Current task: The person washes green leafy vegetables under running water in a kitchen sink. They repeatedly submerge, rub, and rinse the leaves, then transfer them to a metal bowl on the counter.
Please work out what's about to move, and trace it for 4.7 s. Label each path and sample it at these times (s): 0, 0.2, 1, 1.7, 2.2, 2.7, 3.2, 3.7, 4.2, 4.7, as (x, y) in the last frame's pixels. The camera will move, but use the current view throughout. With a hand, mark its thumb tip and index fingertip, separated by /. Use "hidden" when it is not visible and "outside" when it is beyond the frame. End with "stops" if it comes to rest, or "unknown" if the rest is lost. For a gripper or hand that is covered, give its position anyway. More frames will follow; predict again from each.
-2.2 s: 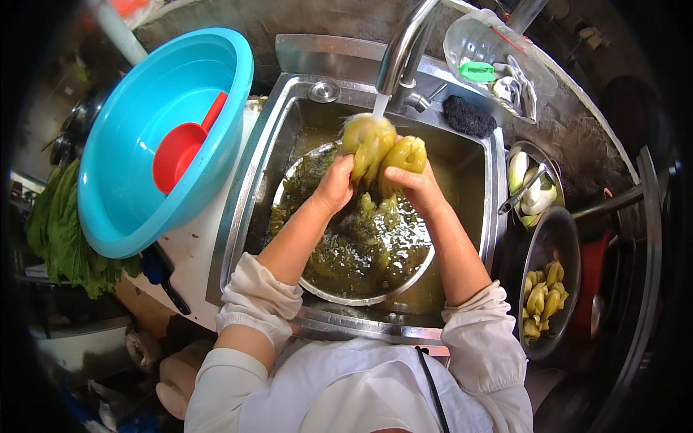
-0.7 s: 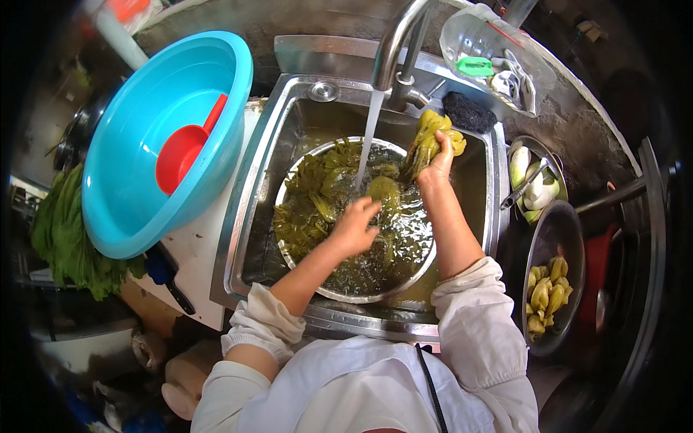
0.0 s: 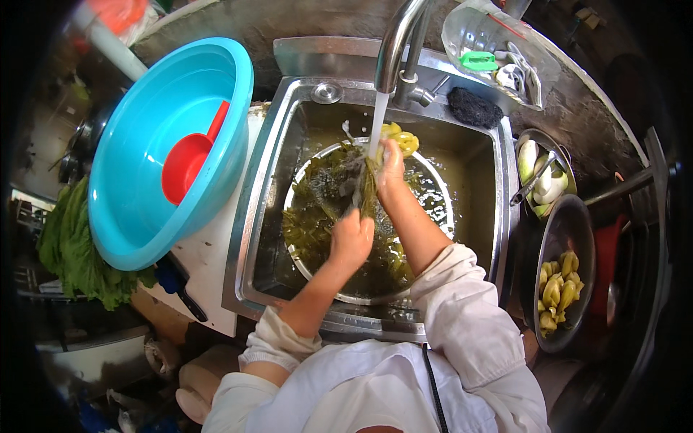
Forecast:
bunch of yellow-green pickled mustard greens: (390, 146) (394, 144) (411, 139) (409, 139) (401, 137) (411, 133) (398, 134) (389, 129) (410, 142) (422, 172)
left hand: (365, 216)/(361, 220) (362, 236)/(359, 238) (386, 212)/(377, 213) (379, 200)/(377, 206) (376, 176)/(368, 181) (353, 198)/(349, 199) (368, 208)/(366, 206) (375, 185)/(373, 168) (379, 214)/(374, 219) (365, 187)/(383, 184)
right hand: (383, 138)/(377, 139) (392, 138)/(385, 140) (404, 133)/(402, 132) (410, 130)/(403, 127) (399, 133)/(395, 127) (411, 127)/(405, 122) (397, 132)/(390, 127) (386, 134)/(381, 129) (412, 130)/(403, 131) (382, 179)/(391, 160)

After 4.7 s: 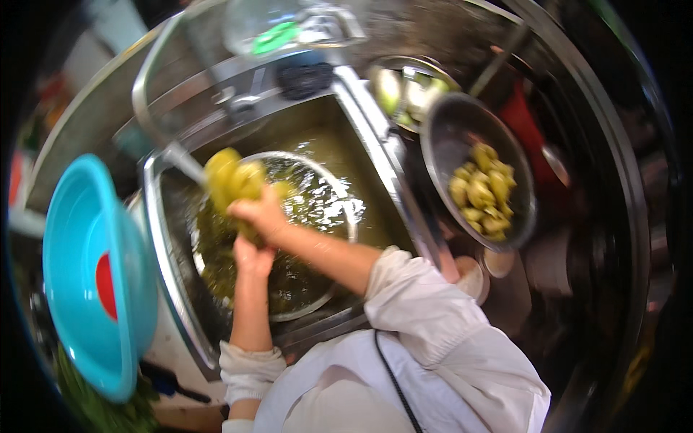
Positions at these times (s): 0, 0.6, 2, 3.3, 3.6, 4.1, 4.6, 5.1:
bunch of yellow-green pickled mustard greens: (236, 186) (277, 194) (458, 153) stops
bunch of yellow-green pickled mustard greens: hidden hidden (289, 201) (283, 168) (282, 193) (282, 200) (316, 174) (336, 190)
left hand: (236, 216)/(253, 202) (264, 213)/(274, 205) (292, 214)/(274, 192) (257, 235)/(254, 223) (239, 220)/(243, 212) (273, 240)/(264, 210) (263, 250)/(264, 241) (290, 222)/(287, 209)
right hand: (233, 206)/(236, 182) (265, 218)/(270, 175) (321, 217)/(318, 186) (269, 176)/(269, 160) (274, 205)/(269, 189) (270, 188)/(271, 178) (309, 167)/(306, 155) (331, 190)/(329, 174)

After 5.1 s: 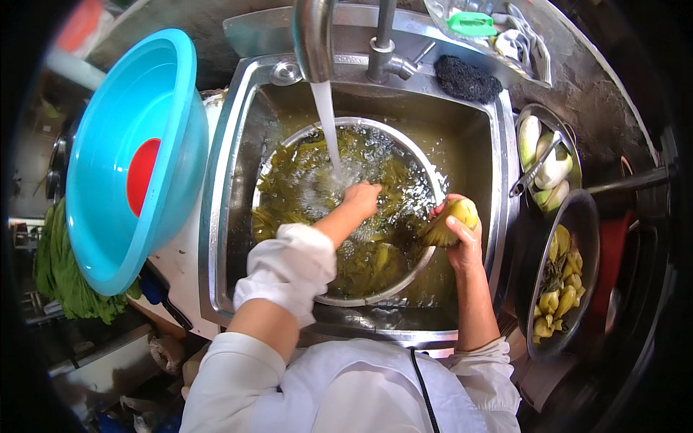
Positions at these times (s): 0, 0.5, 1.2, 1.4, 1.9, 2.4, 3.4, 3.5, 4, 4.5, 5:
bunch of yellow-green pickled mustard greens: (450, 221) (448, 222) (448, 231) (447, 232) (451, 236) (373, 201) (357, 133) (359, 131) (370, 125) (368, 135) (355, 142)
left hand: (372, 206)/(375, 191) (331, 188)/(324, 172) (369, 159)/(363, 163) (372, 143)/(366, 155) (371, 155)/(364, 152) (345, 187)/(352, 182) (333, 137)/(357, 140) (333, 144)/(358, 150) (326, 208)/(328, 207) (333, 191)/(332, 195) (348, 190)/(346, 193)
right hand: (448, 220)/(451, 198) (446, 220)/(449, 197) (446, 231)/(450, 206) (445, 231)/(448, 209) (444, 237)/(450, 212) (386, 228)/(382, 197) (358, 137)/(362, 97) (360, 132)/(365, 94) (381, 117)/(370, 94) (379, 131)/(371, 102) (365, 135)/(360, 105)

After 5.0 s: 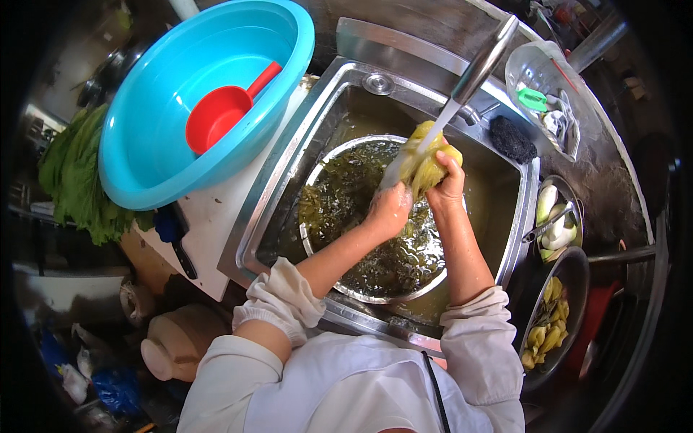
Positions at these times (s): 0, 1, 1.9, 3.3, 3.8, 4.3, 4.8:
bunch of yellow-green pickled mustard greens: (426, 158) (426, 165) (440, 159) (423, 149) (415, 160) (410, 153) (422, 159)
left hand: (406, 195)/(402, 197) (381, 227)/(379, 224) (388, 196)/(387, 181) (426, 164)/(407, 121) (410, 157)/(409, 149) (385, 142)/(393, 139) (406, 158)/(404, 140)
right hand: (439, 154)/(437, 132) (440, 152)/(437, 142) (449, 148)/(451, 137) (436, 147)/(423, 138) (414, 154)/(420, 153) (403, 181)/(412, 165) (391, 183)/(394, 171)

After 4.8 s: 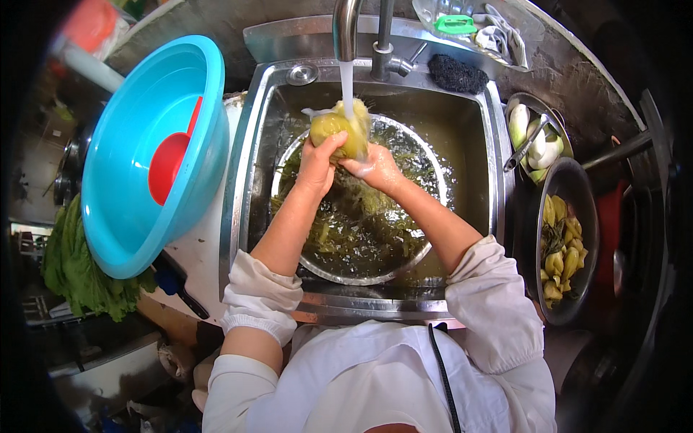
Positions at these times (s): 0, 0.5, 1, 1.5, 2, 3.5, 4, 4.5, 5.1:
bunch of yellow-green pickled mustard greens: (341, 131) (341, 132) (346, 142) (378, 131) (377, 130) (567, 224) stops
bunch of loose pickled mustard leaves and stalks: hidden hidden hidden hidden hidden (370, 202) (328, 195) (376, 176) (444, 158)
left hand: (341, 135)/(336, 118) (342, 140)/(322, 113) (331, 158)/(314, 126) (301, 118)/(326, 114) (322, 155)/(339, 155) (359, 201)/(361, 186) (316, 201)/(315, 187) (341, 188)/(335, 179) (319, 220)/(328, 203)
right hand: (342, 164)/(342, 151) (361, 137)/(339, 137) (348, 144)/(345, 144) (316, 156)/(347, 100) (327, 153)/(363, 97) (456, 137)/(458, 101) (414, 54)/(421, 48) (375, 185)/(373, 174) (432, 160)/(444, 151)

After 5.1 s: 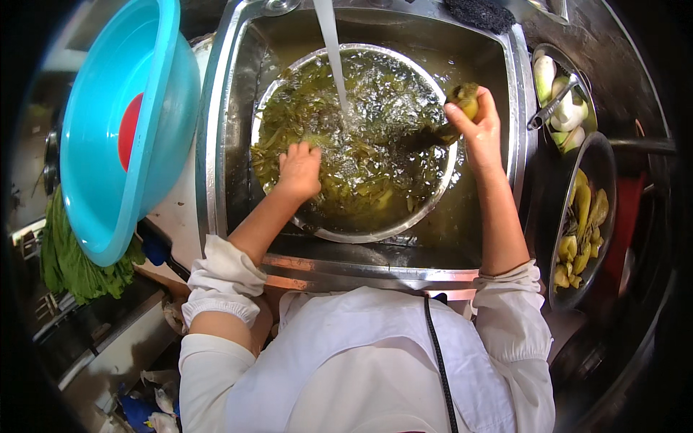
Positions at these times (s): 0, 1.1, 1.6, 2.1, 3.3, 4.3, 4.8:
bunch of loose pickled mustard leaves and stalks: (461, 106) (458, 141) (450, 156) (444, 162) (357, 159) (380, 128) (331, 88)
left hand: (307, 169)/(317, 149) (322, 144)/(322, 125) (352, 220)/(354, 202) (339, 215)/(338, 202) (317, 148)/(316, 134) (318, 162)/(307, 140) (316, 89)/(307, 59)
right hand: (446, 106)/(461, 96) (442, 136)/(451, 135) (433, 153)/(443, 152) (428, 161)/(437, 160) (381, 165)/(382, 152) (399, 130)/(392, 106) (385, 122)/(377, 101)

